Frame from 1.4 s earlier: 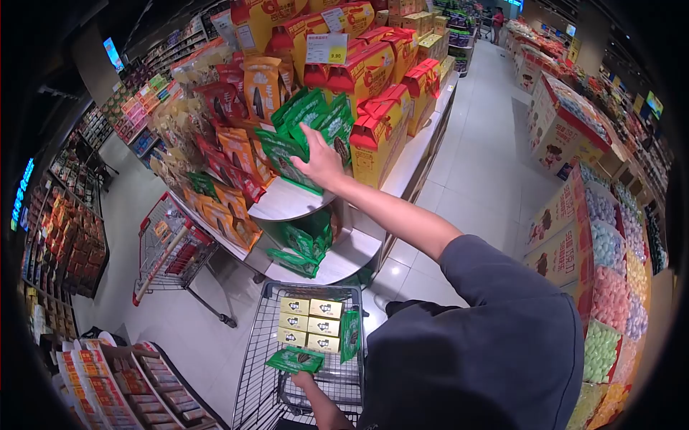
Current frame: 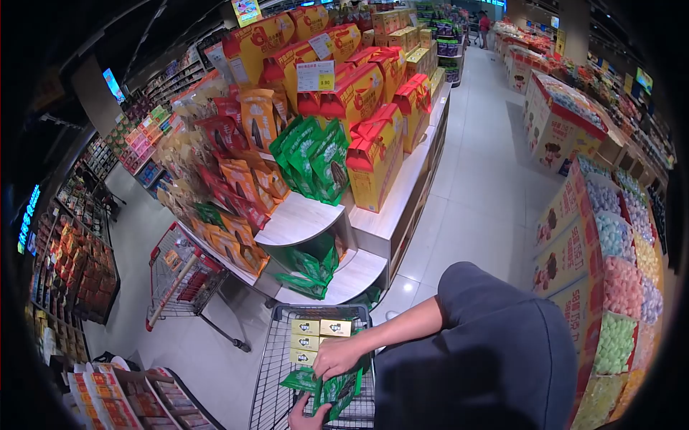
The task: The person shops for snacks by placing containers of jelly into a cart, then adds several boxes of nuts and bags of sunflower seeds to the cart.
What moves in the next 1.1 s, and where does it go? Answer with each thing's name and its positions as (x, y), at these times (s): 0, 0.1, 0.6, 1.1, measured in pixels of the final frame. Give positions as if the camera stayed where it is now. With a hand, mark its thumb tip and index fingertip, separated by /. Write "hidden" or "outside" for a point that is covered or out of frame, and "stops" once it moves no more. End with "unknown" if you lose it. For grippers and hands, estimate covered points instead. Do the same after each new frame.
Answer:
green bag of sunflower seeds: (338, 390) (339, 391) (338, 403) (341, 414)
left hand: (319, 406)/(307, 399) (322, 409)/(314, 407) (326, 413)/(320, 418) (334, 426)/(332, 425)
right hand: (327, 381)/(326, 374) (328, 385)/(327, 379) (355, 378)/(356, 373) (374, 371)/(373, 366)

